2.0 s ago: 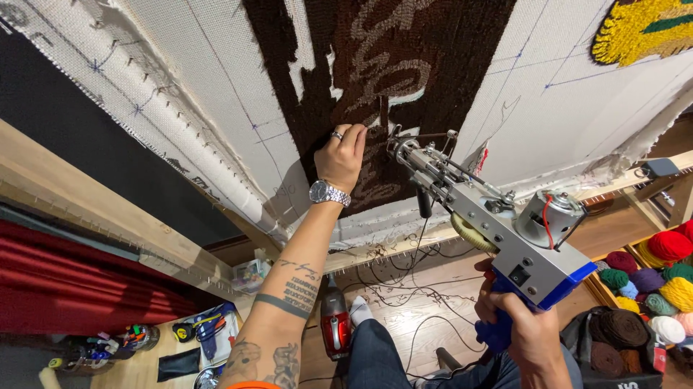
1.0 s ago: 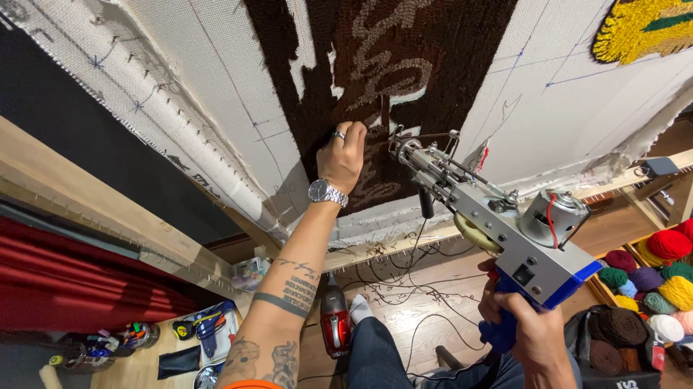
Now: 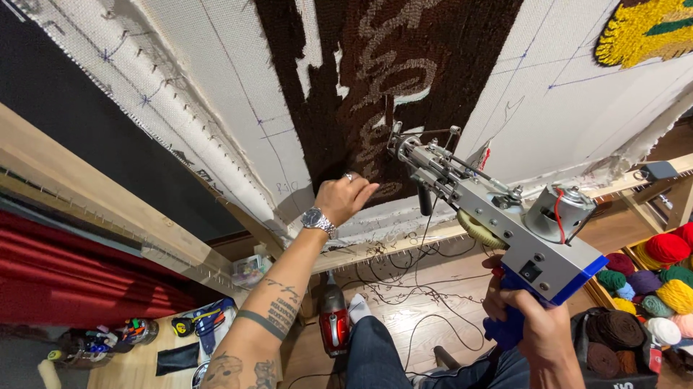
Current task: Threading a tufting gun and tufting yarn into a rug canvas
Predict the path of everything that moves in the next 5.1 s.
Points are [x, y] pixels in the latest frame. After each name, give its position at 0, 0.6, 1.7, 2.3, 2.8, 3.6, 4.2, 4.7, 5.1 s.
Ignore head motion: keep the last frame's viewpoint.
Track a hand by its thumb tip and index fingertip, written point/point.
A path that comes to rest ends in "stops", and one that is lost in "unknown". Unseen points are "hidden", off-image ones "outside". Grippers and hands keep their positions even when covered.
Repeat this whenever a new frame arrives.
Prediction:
silver and blue tufting gun: [507, 227] [513, 221] [476, 199] [445, 195] [428, 195] [436, 195] [501, 208] [485, 211] [478, 203]
brown yarn strand: [426, 231] [408, 234] [393, 225] [393, 218] [399, 218] [407, 217] [416, 216] [408, 226] [401, 224]
left hand: [376, 187]/[367, 189] [426, 204]/[428, 217] [404, 186]/[402, 190] [405, 184]/[401, 181] [390, 177]/[386, 170] [394, 173]/[392, 171] [428, 183]/[431, 187] [420, 200]/[421, 203] [415, 196]/[414, 203]
right hand: [500, 295]/[491, 257] [535, 287]/[508, 260] [474, 260]/[462, 241] [448, 244]/[448, 246] [414, 239]/[408, 234] [424, 238]/[423, 237] [493, 268]/[485, 261] [480, 267]/[465, 246] [469, 258]/[458, 241]

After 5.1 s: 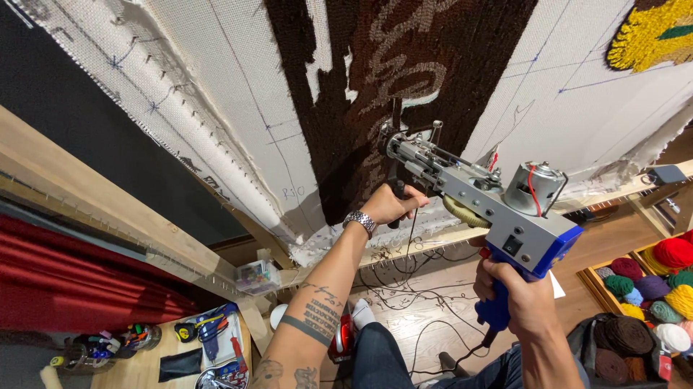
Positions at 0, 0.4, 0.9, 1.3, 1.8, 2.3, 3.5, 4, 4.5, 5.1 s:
silver and blue tufting gun: [493, 207] [473, 198] [447, 202] [448, 200] [451, 199] [504, 209] [545, 228] [533, 229] stops
brown yarn strand: [413, 228] [418, 221] [404, 221] [411, 218] [421, 217] [428, 221] [459, 234] stops
left hand: [426, 200]/[425, 207] [426, 190]/[425, 191] [400, 178]/[399, 171] [401, 174]/[399, 171] [402, 170]/[402, 171] [435, 187]/[439, 193] [380, 140]/[384, 142] [385, 140]/[379, 135] [377, 139]/[377, 138] [384, 143]/[385, 139]
right hand: [485, 263]/[472, 246] [471, 255]/[462, 237] [436, 258]/[438, 265] [434, 252]/[428, 246] [438, 247]/[440, 236] [494, 275]/[484, 254] [540, 295]/[535, 276] [530, 295]/[522, 268] [530, 297]/[520, 274] [529, 303]/[512, 271]

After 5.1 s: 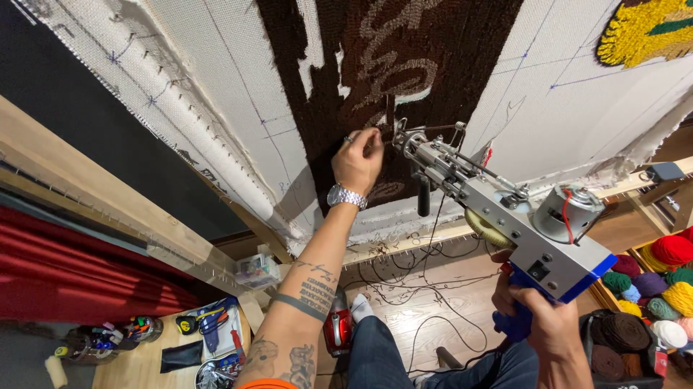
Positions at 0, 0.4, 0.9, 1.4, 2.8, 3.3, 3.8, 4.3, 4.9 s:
silver and blue tufting gun: [515, 224] [521, 217] [533, 220] [533, 221] [486, 196] [478, 190] [456, 179] [431, 198] [437, 195]
brown yarn strand: [435, 223] [428, 230] [438, 234] [433, 235] [407, 219] [405, 219] [400, 207] [397, 216] [412, 218]
left hand: [377, 137]/[378, 133] [434, 195]/[433, 183] [446, 207]/[449, 205] [449, 207]/[445, 212] [421, 178]/[420, 188] [422, 178]/[418, 174] [409, 169]/[407, 164] [393, 168]/[360, 168] [397, 160]/[399, 164]
right hand: [511, 289]/[496, 260] [539, 286]/[506, 257] [546, 288]/[514, 261] [550, 289]/[519, 263] [492, 258]/[479, 236] [478, 247]/[476, 242] [449, 232]/[450, 231] [415, 240]/[417, 241] [422, 238]/[418, 236]

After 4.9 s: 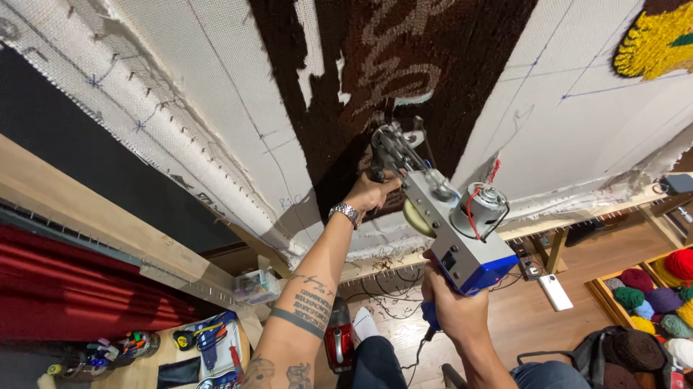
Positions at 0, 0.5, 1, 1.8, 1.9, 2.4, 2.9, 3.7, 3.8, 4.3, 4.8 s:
silver and blue tufting gun: [444, 218] [485, 230] [539, 245] [538, 247] [538, 249] [526, 249] [519, 237] [497, 225] [495, 224] [489, 223] [486, 217]
brown yarn strand: [416, 240] [432, 244] [447, 243] [449, 242] [449, 242] [434, 257] [427, 251] [419, 247] stops
left hand: [401, 179]/[403, 182] [429, 199]/[429, 220] [459, 204]/[432, 209] [388, 164]/[384, 167] [401, 187]/[392, 182] [442, 218]/[441, 236] [450, 218]/[440, 219] [440, 210]/[433, 214] [440, 210]/[433, 214] [438, 207]/[432, 213] [436, 205]/[431, 204]
right hand: [429, 268]/[425, 265] [476, 293]/[479, 284] [532, 312]/[520, 296] [530, 313]/[519, 290] [531, 314]/[521, 293] [528, 319]/[504, 286] [521, 309]/[500, 280] [492, 291]/[481, 269] [491, 291]/[481, 276] [484, 291]/[472, 268] [485, 276]/[487, 279]

